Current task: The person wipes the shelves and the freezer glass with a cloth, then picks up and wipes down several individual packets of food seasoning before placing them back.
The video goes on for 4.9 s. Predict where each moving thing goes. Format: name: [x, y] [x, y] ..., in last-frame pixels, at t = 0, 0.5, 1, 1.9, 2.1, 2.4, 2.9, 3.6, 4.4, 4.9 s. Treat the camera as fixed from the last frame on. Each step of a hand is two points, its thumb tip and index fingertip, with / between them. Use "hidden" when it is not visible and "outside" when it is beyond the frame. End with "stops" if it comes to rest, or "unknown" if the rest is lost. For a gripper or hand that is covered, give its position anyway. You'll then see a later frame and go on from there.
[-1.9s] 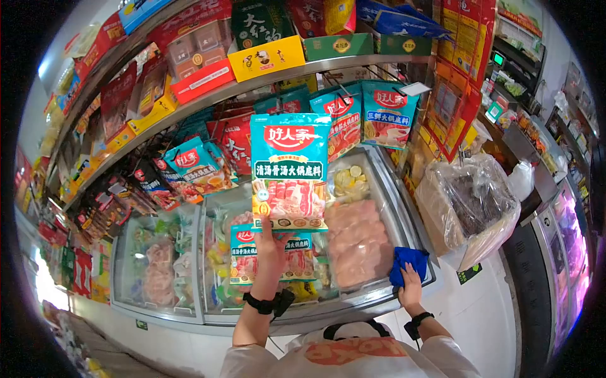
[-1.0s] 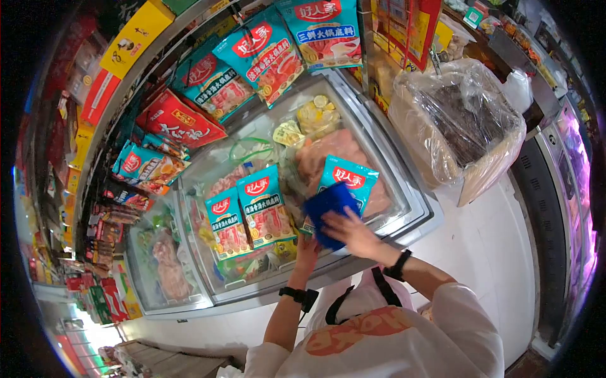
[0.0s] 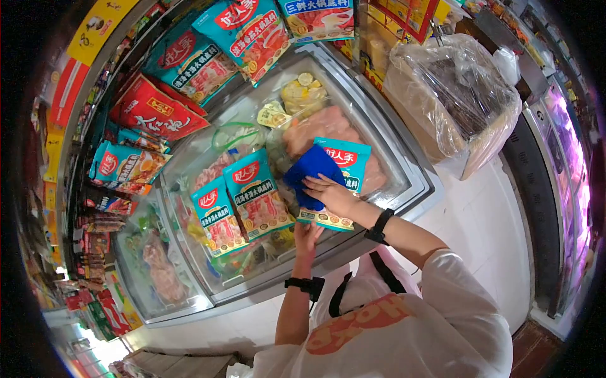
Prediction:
teal hot pot seasoning packet: [341, 181] [333, 185] [336, 188] [336, 188] [337, 188] [337, 188] [340, 197] [345, 193] [338, 198] [338, 199]
blue cloth: [313, 176] [339, 134] [370, 159] [380, 162] [380, 165] [377, 184] [358, 227] [313, 212] [372, 212] [375, 211]
left hand: [314, 222]/[308, 212] [314, 224]/[307, 216] [313, 223]/[308, 216] [311, 224]/[310, 218] [312, 222]/[308, 217] [312, 223]/[308, 215] [312, 222]/[310, 222] [285, 225]/[305, 210] [306, 219]/[315, 215] [308, 221]/[316, 219]
right hand: [325, 192]/[310, 182] [349, 156]/[335, 138] [381, 186]/[363, 168] [386, 187]/[379, 165] [381, 189]/[381, 167] [372, 203]/[373, 187] [356, 232]/[353, 226] [323, 236]/[301, 223] [372, 219]/[370, 209] [377, 212]/[376, 199]

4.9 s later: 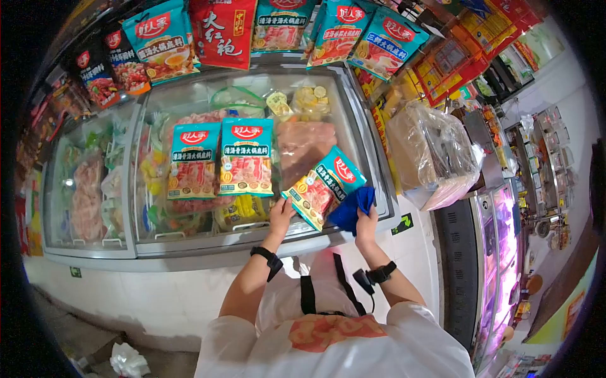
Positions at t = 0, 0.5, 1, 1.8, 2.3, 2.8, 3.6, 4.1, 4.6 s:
teal hot pot seasoning packet: [324, 188] [331, 186] [323, 196] [355, 150] [340, 183] [332, 178] [322, 184] [329, 184] [323, 191]
blue cloth: [352, 209] [298, 170] [329, 159] [383, 195] [384, 196] [329, 203] [346, 187] [362, 171] [343, 168]
left hand: [289, 198]/[294, 200] [290, 202]/[293, 203] [291, 199]/[292, 206] [316, 153]/[316, 152] [311, 221]/[316, 216] [303, 212]/[302, 216] stops
right hand: [354, 209]/[356, 199] [307, 186]/[300, 179] [334, 168]/[327, 163] [390, 206]/[394, 194] [387, 194]/[382, 190] [342, 229]/[328, 219] [335, 213]/[329, 193] [364, 193]/[366, 172] [337, 188]/[331, 174]

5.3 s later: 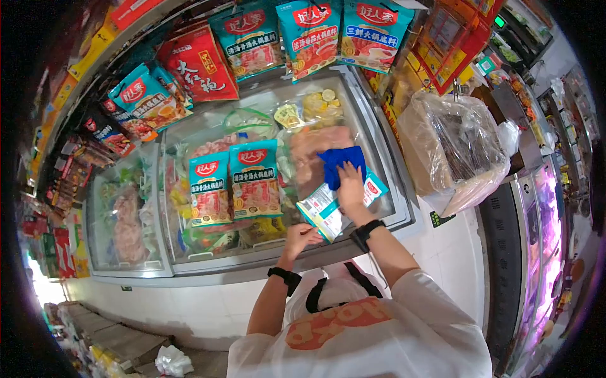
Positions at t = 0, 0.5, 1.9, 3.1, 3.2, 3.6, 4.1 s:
teal hot pot seasoning packet: [331, 203] [337, 201] [352, 190] [359, 200] [360, 199] [318, 158] [314, 173]
blue cloth: [342, 165] [355, 151] [334, 200] [397, 206] stops
left hand: [316, 227]/[317, 231] [316, 228]/[318, 231] [314, 230]/[311, 230] [342, 213]/[328, 198] [348, 217]/[336, 202] [318, 188]/[313, 176] [335, 182]/[337, 162]
right hand: [337, 183]/[332, 172] [360, 173]/[356, 157] [338, 225]/[329, 212] [402, 224]/[400, 215] stops

